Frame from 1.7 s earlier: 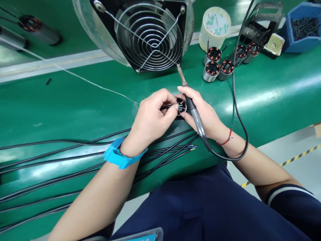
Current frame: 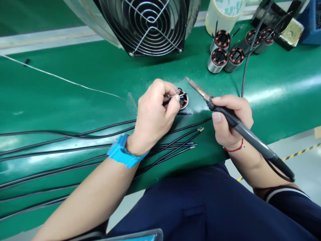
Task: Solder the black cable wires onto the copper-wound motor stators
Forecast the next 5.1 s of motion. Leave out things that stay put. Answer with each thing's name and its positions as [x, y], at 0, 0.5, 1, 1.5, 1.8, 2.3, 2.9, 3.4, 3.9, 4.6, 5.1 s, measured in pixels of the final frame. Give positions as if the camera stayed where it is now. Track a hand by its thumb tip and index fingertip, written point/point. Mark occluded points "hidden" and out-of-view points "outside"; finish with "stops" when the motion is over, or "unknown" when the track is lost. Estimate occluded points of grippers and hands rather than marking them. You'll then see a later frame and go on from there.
soldering iron: [236, 123] [211, 98] [204, 99] [206, 101] [202, 104] [206, 100] [204, 96] [213, 106] [240, 134] [238, 131] [208, 97]
black cable: [83, 136] [80, 137] [79, 138] [60, 141] [62, 143] [67, 142] [65, 141] [63, 141] [68, 140] [71, 141] [68, 141]
thin silver solder wire: [65, 80] [59, 79] [54, 76] [28, 66] [21, 32] [21, 27] [28, 66] [30, 60] [51, 70] [54, 75] [46, 70]
right hand: [214, 115]/[208, 102] [195, 94]/[184, 74] [188, 97]/[183, 72] [190, 101]/[185, 76] [187, 102]/[181, 79] [190, 101]/[190, 74] [187, 96]/[180, 72] [195, 100]/[186, 81] [213, 122]/[206, 119] [212, 118]/[207, 109] [190, 97]/[182, 72]

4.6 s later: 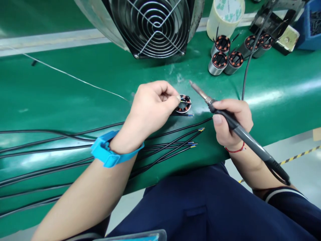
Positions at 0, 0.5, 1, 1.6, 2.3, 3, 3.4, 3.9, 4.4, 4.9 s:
soldering iron: [238, 129] [209, 98] [206, 95] [200, 105] [196, 105] [199, 106] [208, 104] [204, 109] [201, 106] [195, 107]
copper-wound motor stator: [184, 104] [183, 105] [182, 106] [181, 109] [179, 108] [179, 109] [182, 107] [181, 109] [179, 107] [177, 103]
black cable: [78, 137] [74, 137] [81, 137] [71, 139] [56, 143] [50, 143] [45, 148] [44, 150] [39, 147] [54, 138]
thin silver solder wire: [65, 74] [59, 69] [83, 87] [72, 82] [38, 70] [8, 53] hidden hidden hidden outside
left hand: [175, 99]/[178, 102] [175, 99]/[179, 102] [177, 102]/[177, 101] [179, 103]/[173, 101] [180, 103]/[171, 101] [179, 104]/[171, 104] [181, 105]/[177, 104] [182, 105]/[179, 107] [182, 104]/[177, 106] [179, 102]/[173, 102]
right hand: [213, 118]/[209, 108] [191, 98]/[184, 73] [185, 97]/[185, 78] [182, 103]/[171, 83] [183, 107]/[177, 82] [184, 106]/[179, 83] [189, 108]/[189, 86] [188, 107]/[186, 89] [186, 106]/[184, 88] [183, 104]/[177, 87]

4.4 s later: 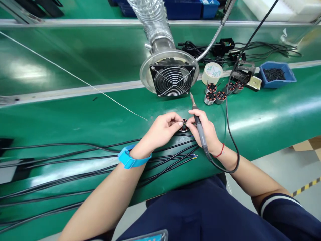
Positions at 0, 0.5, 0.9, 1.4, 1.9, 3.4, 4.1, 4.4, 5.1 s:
soldering iron: [199, 125] [194, 126] [195, 126] [200, 124] [198, 126] [200, 127] [206, 124] [208, 135] [210, 126]
copper-wound motor stator: [184, 126] [182, 123] [182, 124] [186, 126] [186, 129] [186, 128] [190, 128] [196, 144] [192, 129]
black cable: [103, 148] [113, 143] [112, 143] [115, 145] [113, 148] [115, 147] [112, 145] [110, 140] [117, 142]
thin silver solder wire: [83, 81] [107, 102] [109, 100] [113, 103] [105, 102] [103, 97] [87, 79] [83, 53] [63, 53]
left hand: [186, 124]/[182, 126] [184, 122]/[179, 123] [184, 123]/[180, 124] [184, 123]/[181, 124] [184, 121]/[182, 125] [187, 121]/[184, 125] [188, 126]/[188, 131] [196, 136]/[196, 139] [190, 122]/[191, 125]
right hand: [188, 125]/[187, 114] [187, 124]/[183, 113] [186, 125]/[183, 113] [188, 123]/[190, 110] [188, 126]/[187, 114] [190, 125]/[190, 112] [193, 124]/[192, 114] [191, 136]/[188, 127] [195, 124]/[197, 114]

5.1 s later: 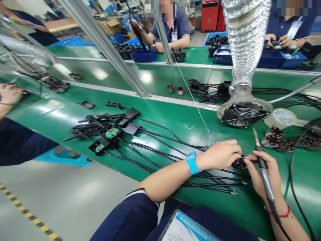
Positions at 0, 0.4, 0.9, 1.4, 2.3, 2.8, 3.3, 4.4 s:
soldering iron: [264, 171] [260, 168] [255, 167] [251, 164] [262, 172] [260, 172] [256, 172] [259, 170]
copper-wound motor stator: [241, 163] [235, 163] [235, 163] [236, 158] [237, 171] [234, 166] [232, 165] [234, 162]
black cable: [181, 141] [188, 141] [192, 141] [193, 141] [196, 140] [194, 141] stops
thin silver solder wire: [188, 87] [192, 95] [196, 105] [199, 106] [212, 108] [208, 111] [207, 113] [201, 105]
left hand: [241, 156]/[240, 158] [239, 154]/[237, 159] [239, 155]/[236, 159] [241, 155]/[236, 158] [241, 162]/[242, 166] [237, 156]/[235, 160] [238, 157]/[235, 161] [238, 154]/[234, 158]
right hand: [246, 160]/[252, 152] [242, 160]/[250, 153] [240, 160]/[248, 148] [240, 164]/[244, 148] [239, 164]/[243, 152] [243, 162]/[246, 153] [240, 164]/[245, 153] [244, 163]/[251, 152]

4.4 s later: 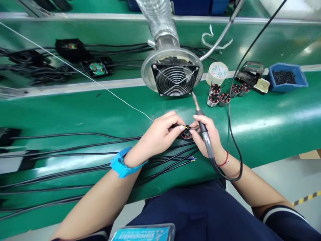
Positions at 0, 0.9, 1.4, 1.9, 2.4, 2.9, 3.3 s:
soldering iron: [204, 131] [221, 135] [218, 130] [215, 125] [223, 139] [243, 114] [215, 116]
copper-wound motor stator: [187, 133] [146, 85] stops
copper-wound motor stator: [213, 100] [213, 100] [213, 100] [213, 100] [213, 100] [213, 100] [203, 110]
black cable: [108, 136] [90, 144] [90, 148] stops
thin silver solder wire: [88, 76] [66, 81] outside outside [20, 45] [33, 67] [14, 62]
left hand: [183, 125]/[182, 131] [147, 93]/[154, 98] [196, 131]/[195, 124] [182, 133]/[181, 135] [166, 139]/[167, 139] [167, 144]/[168, 148] [168, 135]/[171, 144]
right hand: [192, 131]/[193, 117] [208, 128]/[206, 121] unknown

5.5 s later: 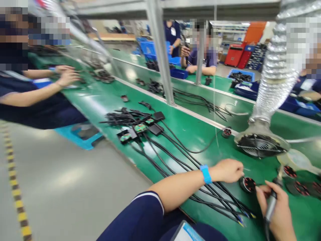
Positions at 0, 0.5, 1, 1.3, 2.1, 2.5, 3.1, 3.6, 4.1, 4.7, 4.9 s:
soldering iron: [272, 199] [274, 198] [273, 198] [259, 192] [270, 200] [270, 200] [291, 211] [284, 205] [278, 203] [269, 206] [277, 210]
copper-wound motor stator: [248, 183] [251, 185] [249, 184] [248, 182] [246, 181] [249, 183] [255, 183] stops
black cable: [188, 150] [188, 150] [188, 150] [188, 150] [188, 150] [188, 150] [195, 154] [203, 155] [201, 156] [199, 155] [192, 154]
thin silver solder wire: [215, 94] [207, 111] [207, 110] [212, 114] [211, 117] [219, 118] [224, 121] [225, 123] [221, 128] [219, 128] [217, 127]
left hand: [243, 174]/[239, 176] [234, 174]/[232, 179] [236, 175]/[233, 179] [243, 177]/[239, 181] [241, 187]/[246, 179] [236, 179]/[237, 170] [243, 186]/[244, 188] [249, 183]/[248, 189] [252, 182]/[241, 188] [248, 190]/[241, 192] [241, 180]/[238, 182]
right hand: [254, 188]/[262, 183] [261, 182]/[261, 176] [257, 183]/[264, 177] [240, 187]/[251, 176] [253, 187]/[264, 182] [252, 188]/[264, 180] [268, 194]/[281, 186] [259, 189]/[274, 181] [254, 189]/[270, 180] [248, 189]/[263, 181] [261, 193]/[269, 182]

